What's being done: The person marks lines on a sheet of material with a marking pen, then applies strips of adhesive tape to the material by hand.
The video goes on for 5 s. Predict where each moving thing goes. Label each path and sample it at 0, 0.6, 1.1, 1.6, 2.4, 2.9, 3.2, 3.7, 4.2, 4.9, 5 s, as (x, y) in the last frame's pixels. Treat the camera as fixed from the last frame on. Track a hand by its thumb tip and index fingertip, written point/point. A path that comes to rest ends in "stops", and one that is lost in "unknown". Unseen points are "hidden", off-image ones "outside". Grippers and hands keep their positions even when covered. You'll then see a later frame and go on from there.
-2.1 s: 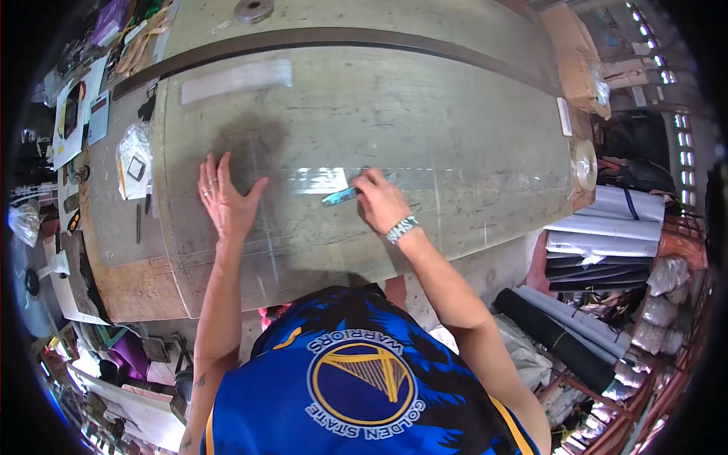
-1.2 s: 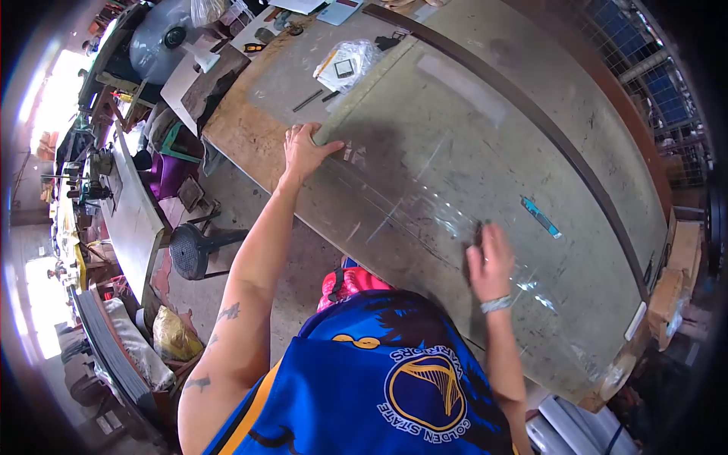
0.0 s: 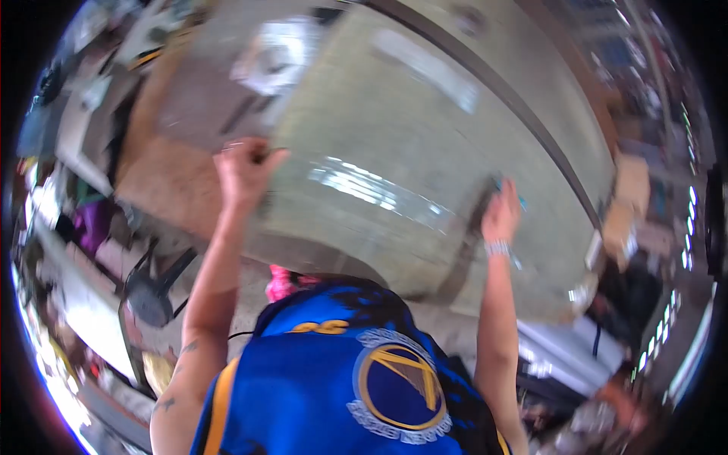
blue utility knife: (520, 201) (514, 195) (502, 223) (407, 234) (405, 222) (397, 256) (443, 278) (458, 253) stops
long clear plastic strip: (387, 193) (413, 207) (412, 204) (426, 212) (440, 221) (460, 202) stops
short clear plastic piece: hidden hidden hidden hidden hidden (349, 181) (359, 175) (441, 271) (449, 176) (431, 72) (433, 72)
left hand: (282, 152)/(265, 148) (282, 151)/(266, 144) (281, 149)/(265, 143) (281, 149)/(264, 142) (383, 187)/(406, 192) (384, 183)/(407, 187) (361, 200)/(362, 166) (434, 277)/(428, 269) (410, 149)/(405, 140) (382, 48)/(376, 22) (387, 56)/(378, 26)
right hand: (496, 198)/(504, 180) (513, 201)/(519, 198) (504, 202)/(484, 206) (412, 212)/(404, 200) (404, 202)/(402, 197) (392, 240)/(385, 241) (449, 267)/(448, 254) (448, 286)/(454, 264) (483, 186)/(482, 187) (479, 102)/(480, 105) (479, 111)/(480, 111)

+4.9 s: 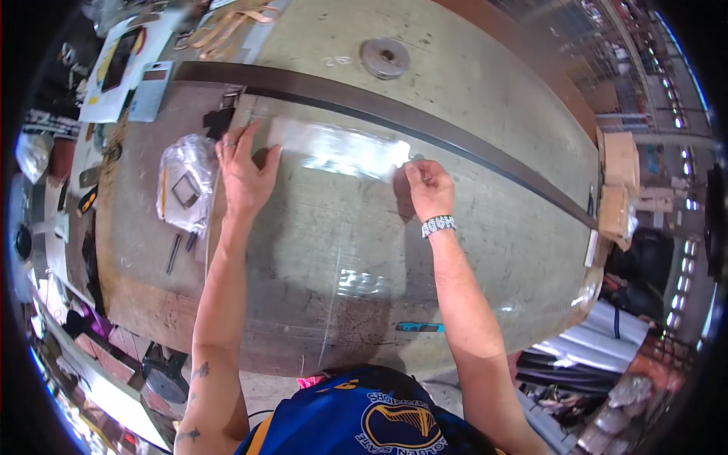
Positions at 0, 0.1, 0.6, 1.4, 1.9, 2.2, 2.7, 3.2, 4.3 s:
long clear plastic strip: (421, 290) (421, 290) (421, 290) (486, 319) (478, 299) (452, 316) (483, 325) (525, 326) (440, 271)
left hand: (275, 150)/(257, 123) (282, 158)/(260, 127) (286, 158)/(268, 132) (363, 282)/(343, 257) (268, 270)/(224, 255) (272, 278)/(207, 260) (253, 271)/(203, 257) (284, 285)/(227, 276) (246, 282)/(196, 274)
right hand: (410, 166)/(414, 166) (414, 175)/(417, 171) (417, 181)/(416, 160) (497, 321)/(510, 309) (471, 322)/(482, 304) (459, 321)/(471, 303) (507, 314)/(520, 297) (539, 334)/(541, 331) (506, 320)/(519, 303)

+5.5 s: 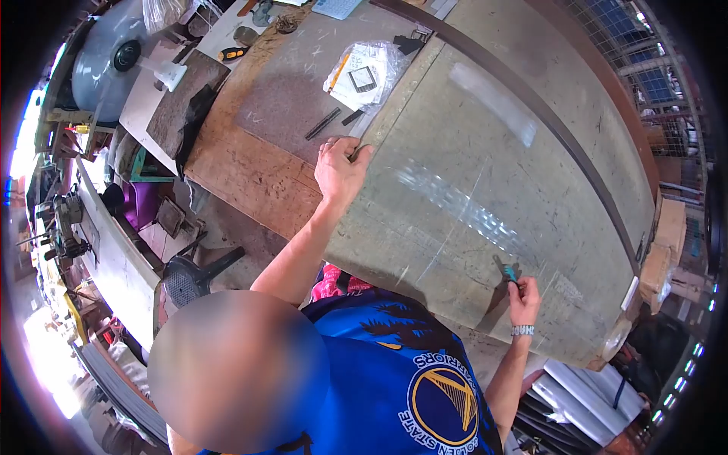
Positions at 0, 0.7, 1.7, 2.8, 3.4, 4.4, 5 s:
blue utility knife: (510, 273) (484, 270) (471, 237) (501, 287) (506, 284) stops
long clear plastic strip: (472, 216) (470, 215) (494, 233) (502, 239) stops
short clear plastic piece: hidden hidden hidden (437, 201) (475, 298) (510, 122) (497, 103)
left hand: (369, 150)/(356, 145) (366, 147)/(356, 144) (460, 194)/(481, 202) (437, 220)/(441, 195) (498, 280)/(492, 274) (505, 140)/(506, 106) (464, 72)/(455, 69)
right hand: (511, 287)/(518, 284) (491, 254)/(479, 249) (477, 218)/(474, 213) (503, 289)/(511, 276) (510, 287)/(513, 274) (529, 146)/(529, 147) (534, 132)/(536, 139)

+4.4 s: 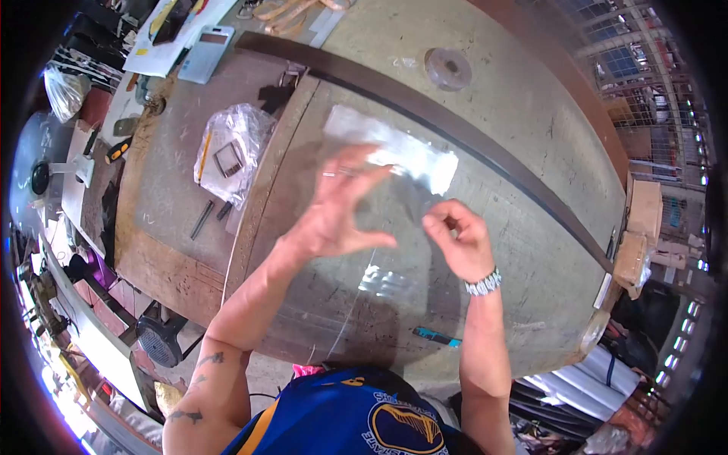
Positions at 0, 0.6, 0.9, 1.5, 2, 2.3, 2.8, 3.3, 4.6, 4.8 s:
long clear plastic strip: (427, 291) (427, 291) (427, 291) (427, 291) (427, 291) (427, 291) (427, 291) (491, 315) (386, 291) (392, 281)
short clear plastic piece: (398, 188) (393, 148) (395, 149) hidden hidden hidden hidden hidden hidden hidden
left hand: (387, 220)/(383, 175) (340, 121)/(329, 119) (342, 137)/(331, 99) (346, 157)/(362, 110) (318, 143)/(321, 120) (315, 145)/(320, 124) (316, 145)/(313, 123) (377, 284)/(354, 259) (256, 262)/(229, 245) (251, 261)/(230, 246)
right hand: (426, 218)/(428, 217) (452, 172)/(455, 179) (441, 185)/(461, 172) (436, 190)/(448, 148) (456, 196)/(460, 181) (453, 196)/(449, 179) (489, 270)/(490, 260) (504, 336)/(524, 327) unknown

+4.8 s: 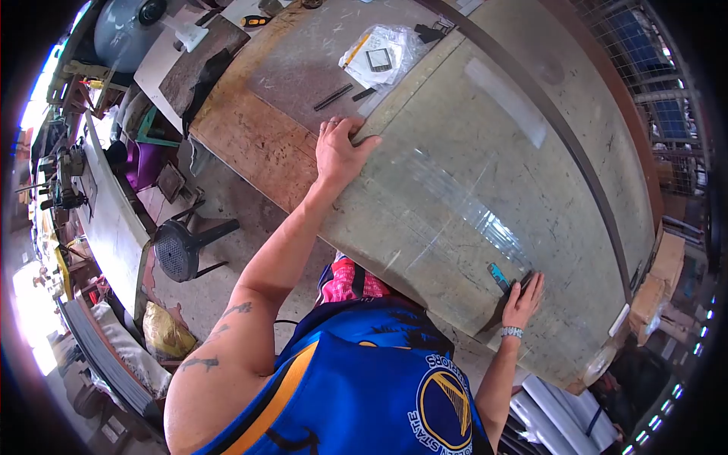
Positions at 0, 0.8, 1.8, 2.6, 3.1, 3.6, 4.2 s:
blue utility knife: (500, 279) hidden (468, 237) (464, 232) (443, 258) (499, 292) (509, 295)
long clear plastic strip: (478, 216) (475, 214) (483, 231) (490, 242) (489, 258) stops
short clear plastic piece: hidden hidden hidden hidden (428, 178) (433, 200) (501, 296)
left hand: (377, 143)/(359, 124) (371, 140)/(359, 124) (370, 136)/(360, 122) (462, 187)/(477, 200) (461, 185)/(476, 201) (433, 223)/(438, 195) (501, 292)/(517, 262)
right hand: (519, 286)/(537, 273) (512, 290)/(516, 289) (479, 214)/(472, 212) (476, 210)/(474, 206) (450, 243)/(447, 244) (498, 301)/(512, 290) (515, 298)/(511, 288)

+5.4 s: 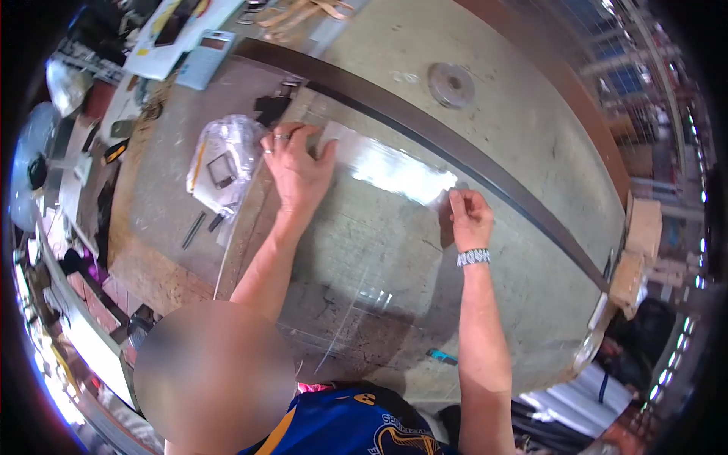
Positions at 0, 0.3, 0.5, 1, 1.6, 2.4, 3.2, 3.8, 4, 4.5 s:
long clear plastic strip: (421, 313) (421, 313) (421, 313) (421, 313) (488, 332) (561, 324) (489, 319) (397, 284) (402, 270) (391, 277)
left hand: (329, 144)/(315, 130) (329, 143)/(318, 132) (325, 142)/(316, 127) (315, 131)/(301, 118) (498, 367)/(507, 357) (528, 369)/(521, 363) (508, 388)/(503, 379) (298, 318)/(293, 308) (256, 265)/(250, 256) (241, 250)/(226, 241)
right hand: (452, 192)/(454, 197) (453, 210)/(453, 202) (454, 208)/(455, 196) (488, 285)/(492, 272) (523, 367)/(525, 362) (617, 366)/(616, 364) (519, 375)/(518, 371) (491, 336)/(494, 340) (478, 324)/(482, 327) (475, 326)/(481, 329)

